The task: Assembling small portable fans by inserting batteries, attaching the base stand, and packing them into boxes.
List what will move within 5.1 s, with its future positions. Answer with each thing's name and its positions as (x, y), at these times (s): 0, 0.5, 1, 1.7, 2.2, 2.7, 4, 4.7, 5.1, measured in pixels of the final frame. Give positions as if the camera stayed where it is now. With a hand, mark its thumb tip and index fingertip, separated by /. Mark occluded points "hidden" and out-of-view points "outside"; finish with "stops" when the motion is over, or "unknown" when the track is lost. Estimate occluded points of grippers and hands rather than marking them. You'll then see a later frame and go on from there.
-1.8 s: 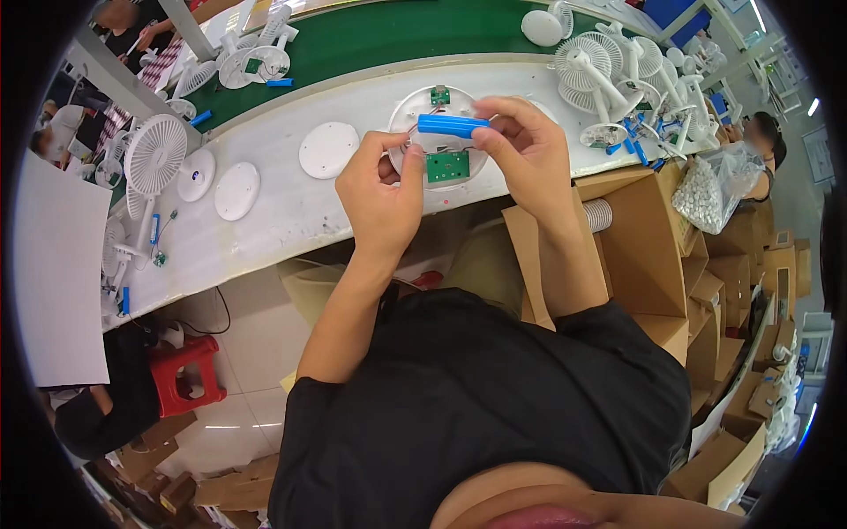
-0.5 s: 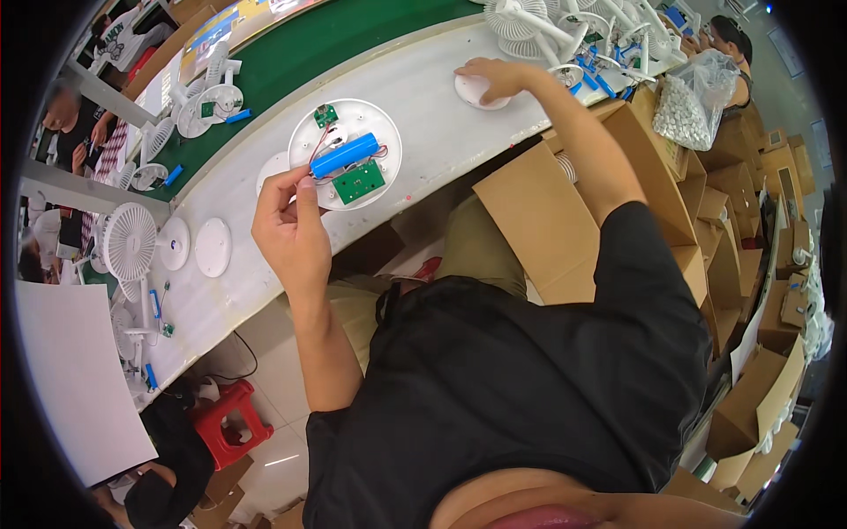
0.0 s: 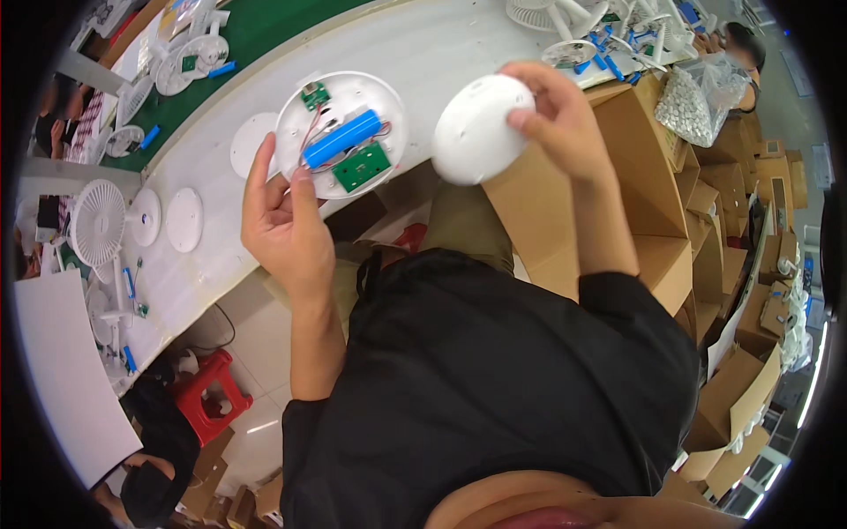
white portable fan: (340, 135) (335, 132) (347, 129) (354, 140) (356, 165) (363, 192) (366, 211) (409, 207) (356, 105)
round white base cover: (483, 128) (364, 143) (358, 146) (362, 152) (357, 183) (356, 227) hidden (325, 305) (345, 185)
left hand: (306, 168)/(278, 136) (317, 187)/(285, 155) (343, 197)/(284, 156) (379, 201)/(290, 156) (347, 204)/(305, 168) (274, 209)/(325, 191) (220, 308)/(288, 277) (233, 258)/(306, 251) (268, 167)/(292, 166)
right hand: (503, 126)/(493, 75) (388, 129)/(386, 80) (374, 135)/(373, 85) (377, 142)/(370, 94) (371, 175)/(363, 125) (365, 234)/(339, 188) (349, 330)/(286, 210) (382, 344)/(302, 197) (361, 212)/(334, 157)

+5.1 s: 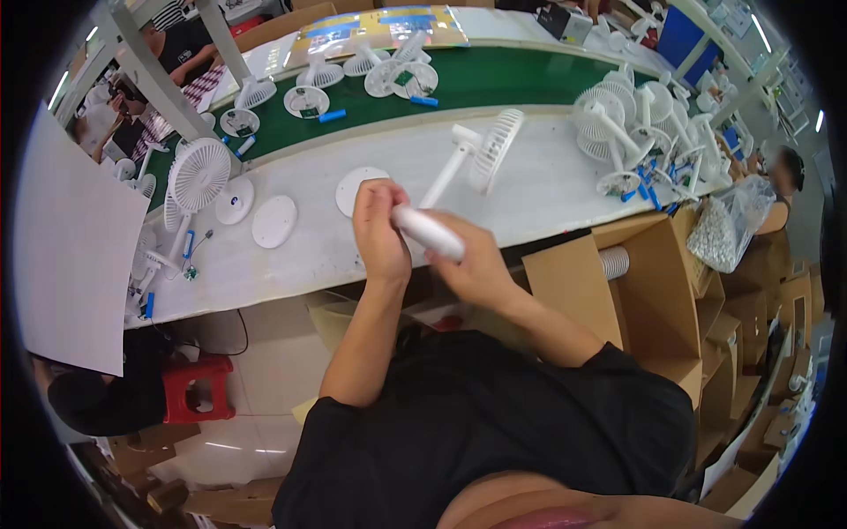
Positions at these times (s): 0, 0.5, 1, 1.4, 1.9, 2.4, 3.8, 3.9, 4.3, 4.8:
white portable fan: (447, 183) (517, 75) (521, 66) stops
round white base cover: (426, 238) (508, 82) (519, 74) stops
pair of white fans with open bases: (397, 70) (397, 70) (397, 70) (418, 65) (555, 50) (693, 103) hidden hidden hidden hidden
white fan with open base: (311, 90) (311, 90) (311, 90) (343, 67) (394, 46) (483, 107) (659, 106) (642, 80) stops
left hand: (374, 200)/(393, 207) (300, 249)/(302, 246) (288, 142)/(291, 144) (313, 83)/(312, 84) (317, 53)/(326, 60) (364, 124)/(378, 125) (670, 134)/(663, 107) (666, 151)/(664, 129) (530, 196)/(527, 180) (536, 200)/(530, 188)
right hand: (430, 264)/(424, 215) (502, 78)/(504, 54) (374, 72)/(385, 63) (404, 52)/(411, 58) (627, 48)/(600, 53) (726, 104)/(717, 101) (631, 300)/(628, 299) (605, 304)/(603, 304) (540, 298)/(543, 293) (559, 295)/(566, 286)

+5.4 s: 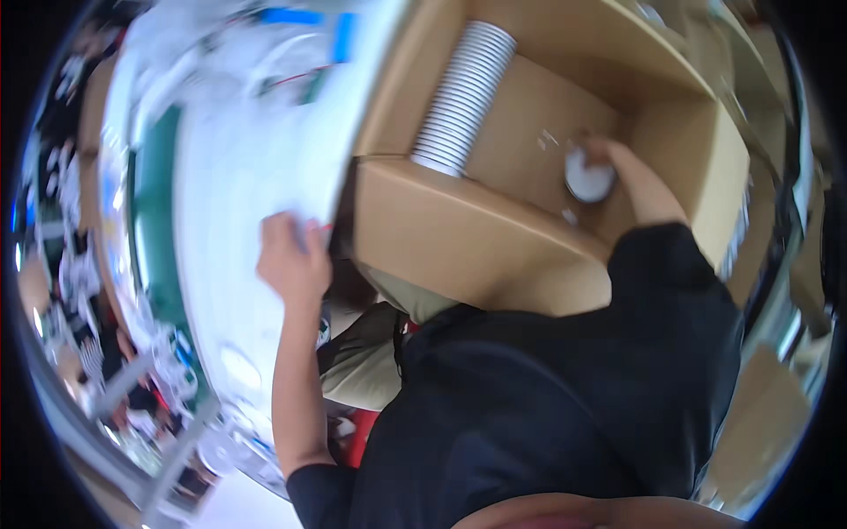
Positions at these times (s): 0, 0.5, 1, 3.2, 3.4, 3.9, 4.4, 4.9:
stack of round white base covers: (588, 173) (578, 172) (556, 168) (250, 227) stops
stack of round white base covers: (488, 42) (488, 42) hidden (451, 124) (495, 66) (549, 89) (525, 121) (589, 148)
left hand: (311, 226)/(295, 220) (343, 211)/(321, 204) (302, 294)/(289, 282) (228, 360)/(231, 360) (223, 300)/(226, 301) (228, 276)/(231, 276) (232, 269)/(234, 266) (253, 269)/(252, 268)
right hand: (588, 169)/(574, 153) (591, 182)/(577, 159) (586, 164)/(562, 129) (441, 125)/(450, 101) (498, 74)/(518, 56) (531, 85)/(566, 82) (523, 105)/(558, 89) (600, 138)/(621, 107)

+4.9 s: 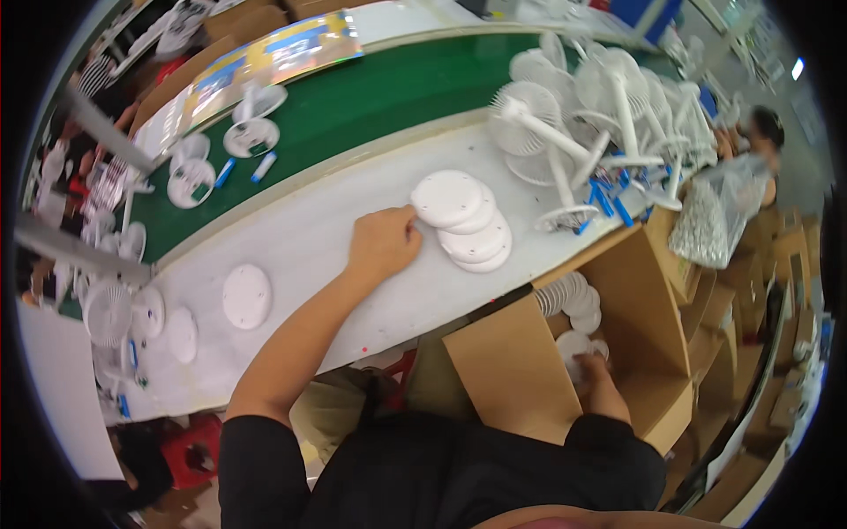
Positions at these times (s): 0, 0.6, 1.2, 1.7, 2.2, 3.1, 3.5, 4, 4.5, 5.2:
stack of round white base covers: (580, 354) (596, 209) (453, 208) (390, 226) stops
white fan with open base: (254, 124) (254, 124) (254, 124) (283, 123) (402, 18) (623, 84) hidden hidden hidden hidden
white fan with open base: (191, 172) (191, 172) (191, 172) (191, 172) (191, 172) (191, 172) (207, 171) (202, 130) (575, 50) hidden
left hand: (410, 232)/(406, 230) (415, 199)/(417, 193) (411, 242)/(406, 213) (266, 378)/(273, 368) (187, 393)/(189, 389) (195, 341)/(202, 339) (218, 302)/(220, 301) (185, 299)/(186, 300) (161, 281)/(163, 283) (195, 293)/(197, 294)
right hand: (588, 354)/(610, 344) (598, 258)/(610, 226) (398, 248)/(397, 235) (297, 125)/(288, 105) outside (627, 46)/(637, 28) (214, 190)/(204, 152) (209, 156)/(226, 116) (570, 59)/(589, 32) (263, 173)/(257, 144)

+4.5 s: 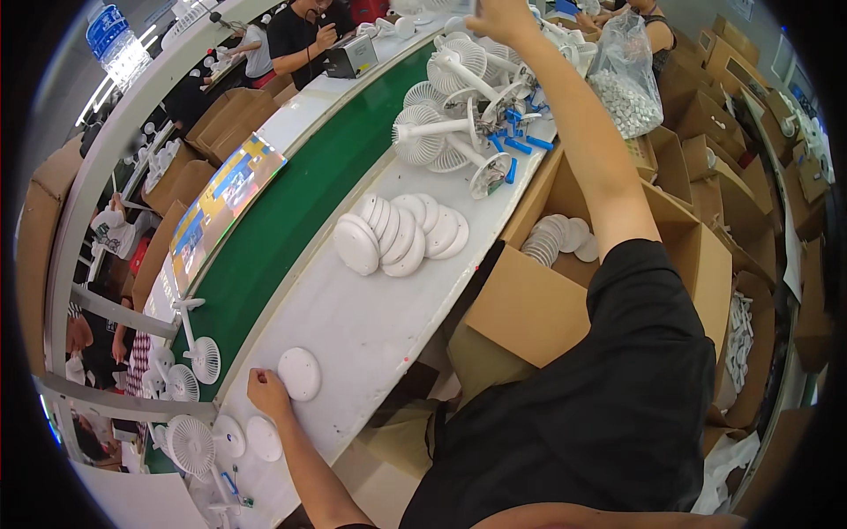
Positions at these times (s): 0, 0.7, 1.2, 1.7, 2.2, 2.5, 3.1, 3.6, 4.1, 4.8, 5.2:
white portable fan: (196, 340) (196, 340) (316, 271) (381, 290) (424, 364) (456, 403) (448, 475) (437, 475) (439, 441) (465, 419) (453, 432)
blue cylindrical battery: hidden hidden hidden hidden (443, 369) (492, 379) (487, 456) (484, 458) (493, 430) (531, 353) (460, 401)
left hand: (266, 375)/(268, 377) (308, 357)/(310, 359) (469, 330)/(469, 335) (338, 361)/(340, 354) (417, 365)/(408, 348) (421, 400)/(407, 390) (447, 432)/(428, 433) (417, 449)/(407, 446) (426, 431)/(421, 426) (457, 415)/(443, 413) (446, 419)/(434, 414)
right hand: (475, 24)/(473, 3) (336, 197)/(319, 182) (324, 211)/(320, 200) (377, 299)/(390, 297) (460, 326)/(453, 314) (467, 360)/(453, 343) (487, 425)/(460, 418) (426, 436)/(412, 439) (447, 390)/(427, 389) (521, 361)/(504, 337) (479, 393)/(459, 385)

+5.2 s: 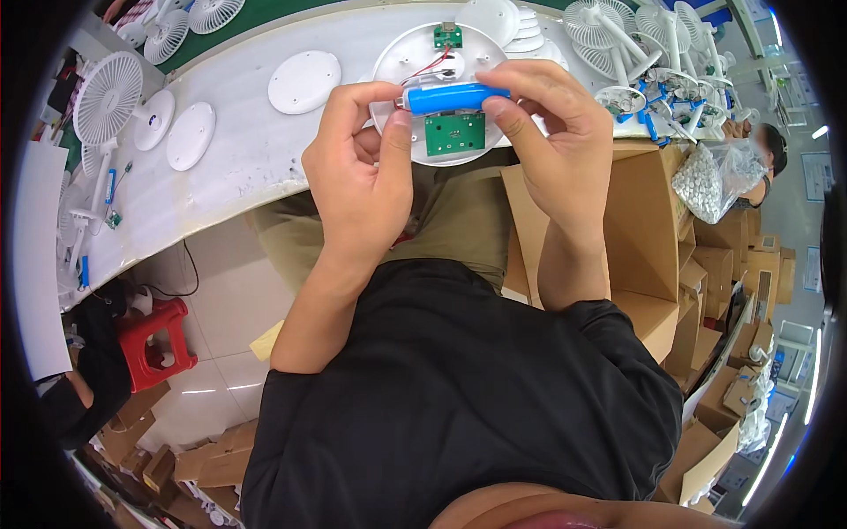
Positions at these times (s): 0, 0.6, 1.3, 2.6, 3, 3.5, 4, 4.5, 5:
white portable fan: (443, 93) (431, 77) (403, 156) (415, 94) (395, 79) (393, 125) (381, 126) (374, 139) (354, 105)
blue cylindrical battery: (457, 98) (438, 80) (414, 195) hidden hidden hidden hidden hidden hidden
round white base cover: (304, 82) (304, 82) (304, 82) (460, 117) (414, 115) (400, 164) (385, 173) (382, 189) (294, 172)
left hand: (405, 120)/(400, 97) (399, 103)/(381, 80) (373, 213)/(370, 196) (365, 151)/(356, 112) (338, 169)/(315, 112) (349, 192)/(321, 139) (333, 196)/(308, 144) (328, 207)/(324, 169) (211, 92)/(263, 108)
right hand: (489, 108)/(482, 71) (471, 108)/(455, 69) (366, 12)/(364, 4) (499, 118)/(510, 65) (448, 117)/(460, 67) (427, 174)/(444, 115) (421, 182)/(446, 115) (381, 191)/(368, 131) (343, 197)/(324, 117)

